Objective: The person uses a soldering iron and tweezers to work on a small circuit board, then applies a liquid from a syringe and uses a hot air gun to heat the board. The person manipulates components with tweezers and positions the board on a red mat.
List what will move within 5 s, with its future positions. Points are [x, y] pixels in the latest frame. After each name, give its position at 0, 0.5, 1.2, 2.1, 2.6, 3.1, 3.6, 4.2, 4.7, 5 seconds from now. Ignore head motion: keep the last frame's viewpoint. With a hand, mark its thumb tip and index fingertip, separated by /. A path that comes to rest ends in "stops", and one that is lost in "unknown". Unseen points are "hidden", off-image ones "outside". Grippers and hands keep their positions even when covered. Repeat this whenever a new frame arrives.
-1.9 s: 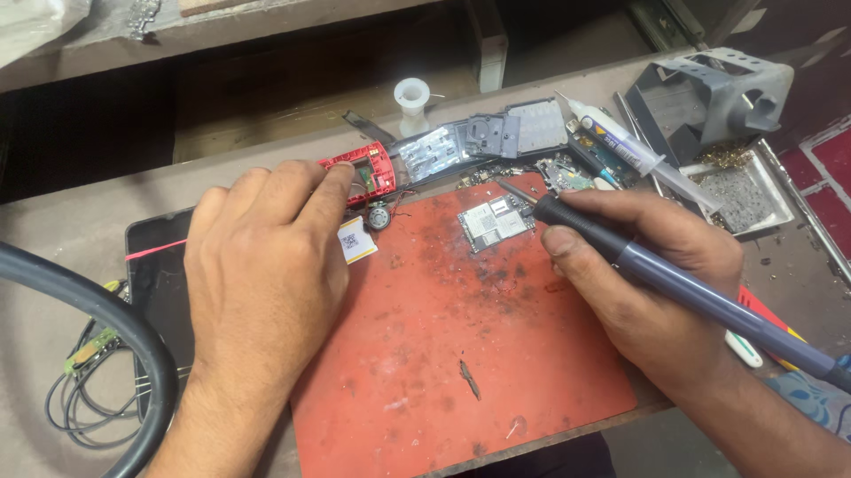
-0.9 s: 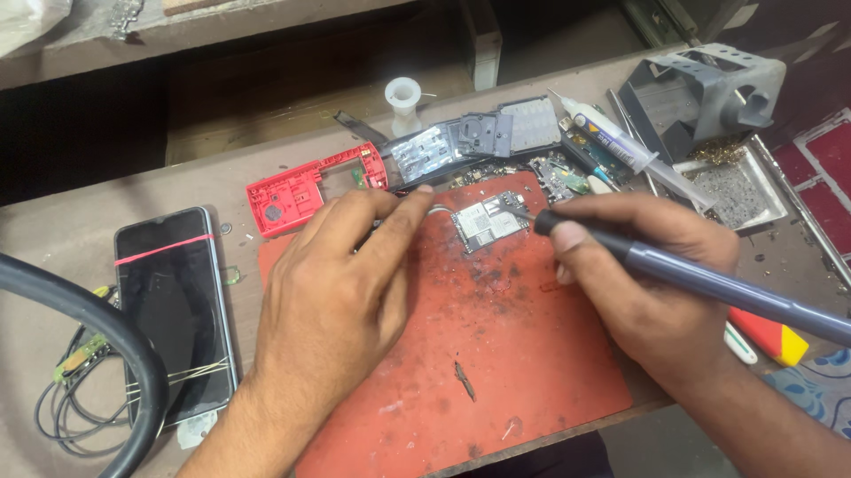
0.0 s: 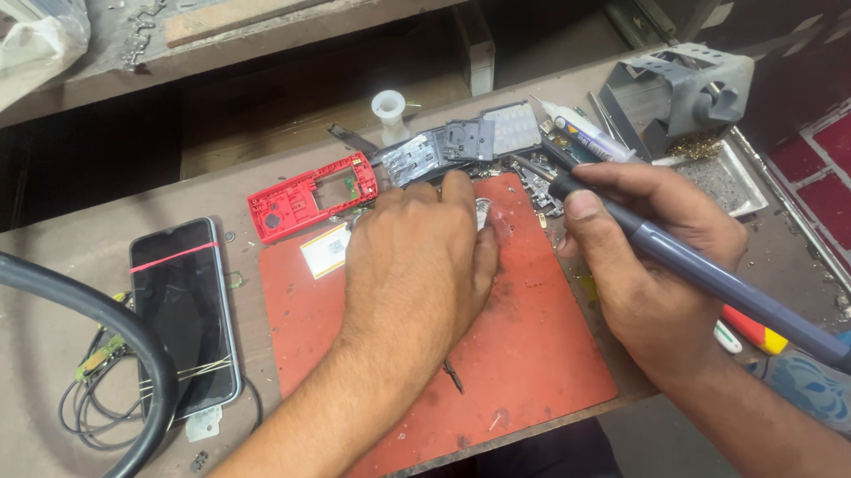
blue-gray soldering iron: [685, 263] [681, 265] [652, 261] [650, 264] [651, 262] [646, 261] stops
metal tweezers: [481, 212] [438, 191] [429, 245] stops
left hand: [481, 234]/[447, 219] [438, 204]/[416, 202] [409, 258]/[423, 236] [404, 255]/[420, 235] stops
right hand: [582, 202]/[584, 176] [561, 221]/[553, 207] [536, 265]/[534, 252] [541, 263]/[536, 250] [541, 259]/[538, 249] [536, 261]/[532, 246] [535, 264]/[533, 247] [533, 266]/[529, 251] stops

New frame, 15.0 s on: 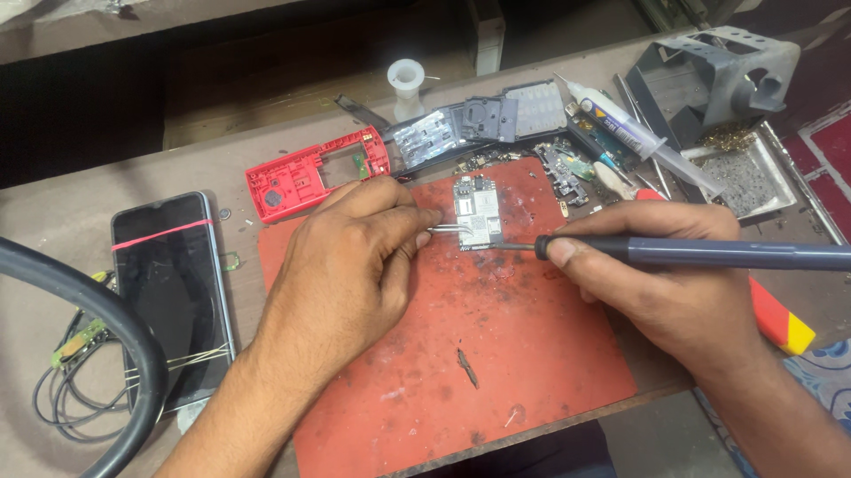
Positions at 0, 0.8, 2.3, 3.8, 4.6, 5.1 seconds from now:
right hand: [563, 251]/[558, 238] [552, 258]/[551, 239] [548, 261]/[545, 239] [549, 258]/[548, 240] [552, 254]/[551, 238] [552, 252]/[551, 237]

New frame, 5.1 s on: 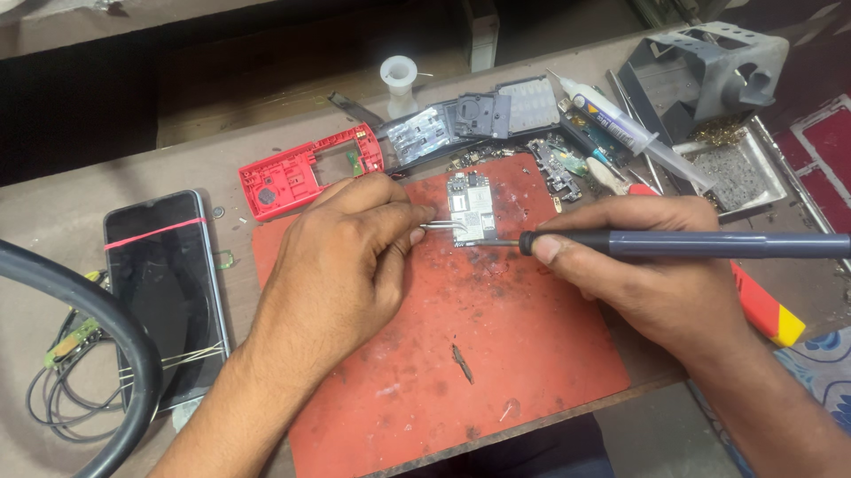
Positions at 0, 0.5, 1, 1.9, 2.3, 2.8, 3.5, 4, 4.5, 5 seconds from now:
blue-gray soldering iron: [674, 244] [677, 244] [678, 244] [685, 243] [687, 242] [686, 242] [665, 248] [658, 247] stops

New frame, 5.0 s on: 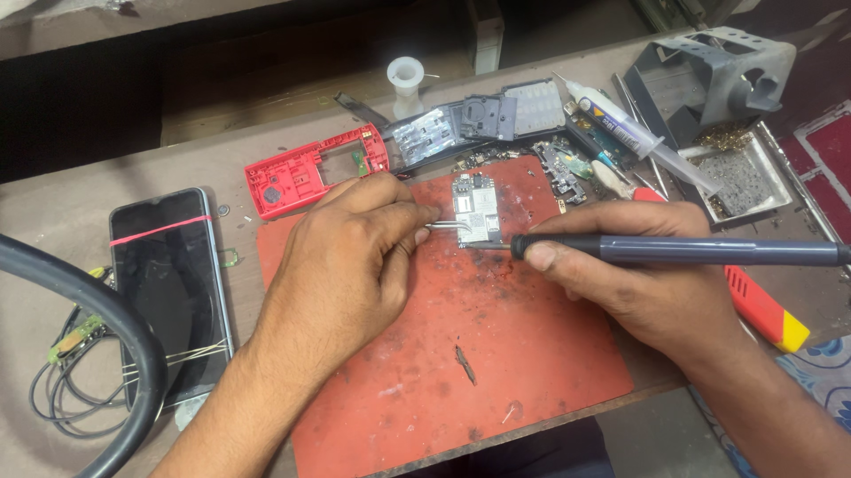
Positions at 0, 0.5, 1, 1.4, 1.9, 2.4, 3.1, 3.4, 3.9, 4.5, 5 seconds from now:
blue-gray soldering iron: [664, 250] [661, 251] [661, 250] [658, 251] [657, 252] [656, 251] [655, 253] [660, 250] [663, 244] [659, 246] [675, 234]
right hand: [540, 253]/[538, 237] [538, 255]/[536, 239] [535, 256]/[536, 239] [535, 258]/[532, 239] [534, 258]/[533, 239] [532, 260]/[532, 241] [530, 260]/[530, 240] [535, 258]/[535, 239] [543, 252]/[542, 239] [534, 255]/[535, 239] [561, 235]/[553, 233]

